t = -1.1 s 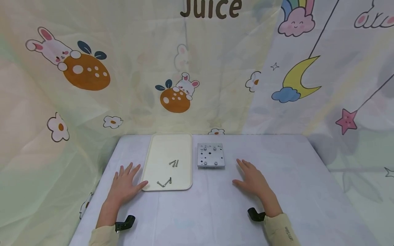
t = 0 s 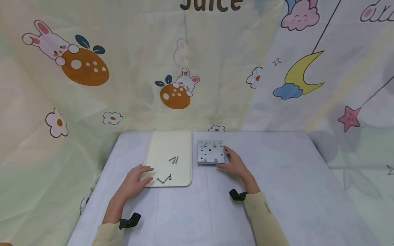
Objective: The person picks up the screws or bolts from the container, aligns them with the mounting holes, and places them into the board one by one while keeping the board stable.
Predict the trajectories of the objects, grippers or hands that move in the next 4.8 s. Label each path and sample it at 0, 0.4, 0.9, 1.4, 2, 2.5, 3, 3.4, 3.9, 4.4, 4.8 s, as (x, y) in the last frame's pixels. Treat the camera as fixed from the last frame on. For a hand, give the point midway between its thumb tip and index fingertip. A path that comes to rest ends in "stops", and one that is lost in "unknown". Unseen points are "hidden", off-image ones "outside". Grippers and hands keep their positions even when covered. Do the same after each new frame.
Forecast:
silver screw: (160, 180) (160, 180) (160, 180) (160, 178) (168, 168) (185, 160) (196, 157) (202, 159) stops
left hand: (153, 175) (156, 178) (158, 180) (158, 179) (168, 168) (184, 161) (197, 157) (202, 158) (203, 158) (205, 158) (195, 161)

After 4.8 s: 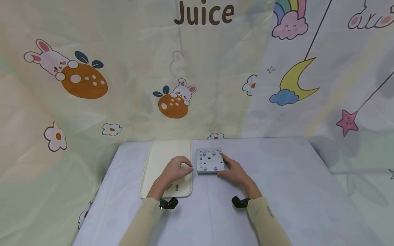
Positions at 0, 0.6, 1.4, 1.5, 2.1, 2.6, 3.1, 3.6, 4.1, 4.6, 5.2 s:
silver screw: (168, 186) (168, 186) (168, 186) (168, 185) (170, 184) (177, 176) (194, 163) (205, 160) (205, 162) (206, 162) (201, 162)
left hand: (194, 169) (170, 186) (165, 189) (166, 189) (167, 187) (176, 175) (194, 163) (206, 159) (206, 161) (207, 162) (191, 170)

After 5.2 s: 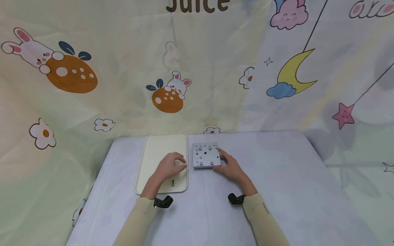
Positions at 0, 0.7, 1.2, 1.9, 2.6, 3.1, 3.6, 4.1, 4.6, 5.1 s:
silver screw: (173, 183) (173, 183) (173, 181) (173, 178) (186, 160) (194, 152) (196, 153) stops
left hand: (187, 166) (173, 186) (171, 184) (174, 179) (186, 160) (194, 153) (197, 152) stops

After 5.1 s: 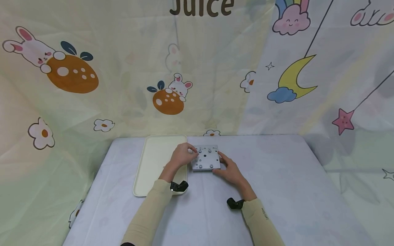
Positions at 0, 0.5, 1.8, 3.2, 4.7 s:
silver screw: hidden hidden (167, 166) (173, 164) (196, 150)
left hand: (198, 155) (187, 159) (169, 171) (173, 164) (196, 148)

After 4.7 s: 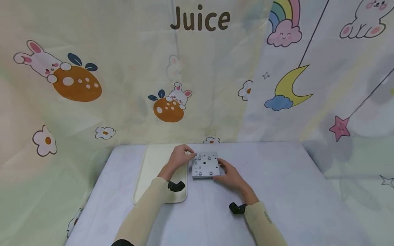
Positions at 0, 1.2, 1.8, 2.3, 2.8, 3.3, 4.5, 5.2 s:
silver screw: (167, 173) (167, 173) (167, 173) (167, 173) (167, 173) (166, 172) (176, 162) (192, 153)
left hand: (196, 154) (198, 154) (189, 158) (168, 168) (162, 176) (164, 175) (176, 160) (193, 153)

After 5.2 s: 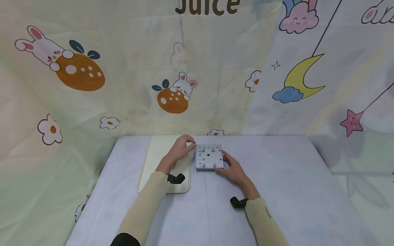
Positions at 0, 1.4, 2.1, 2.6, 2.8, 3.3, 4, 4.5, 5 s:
silver screw: (196, 146) (209, 146) (208, 146) stops
left hand: (197, 145) (211, 146) (211, 145) (211, 145) (210, 146) (193, 150) (174, 164) stops

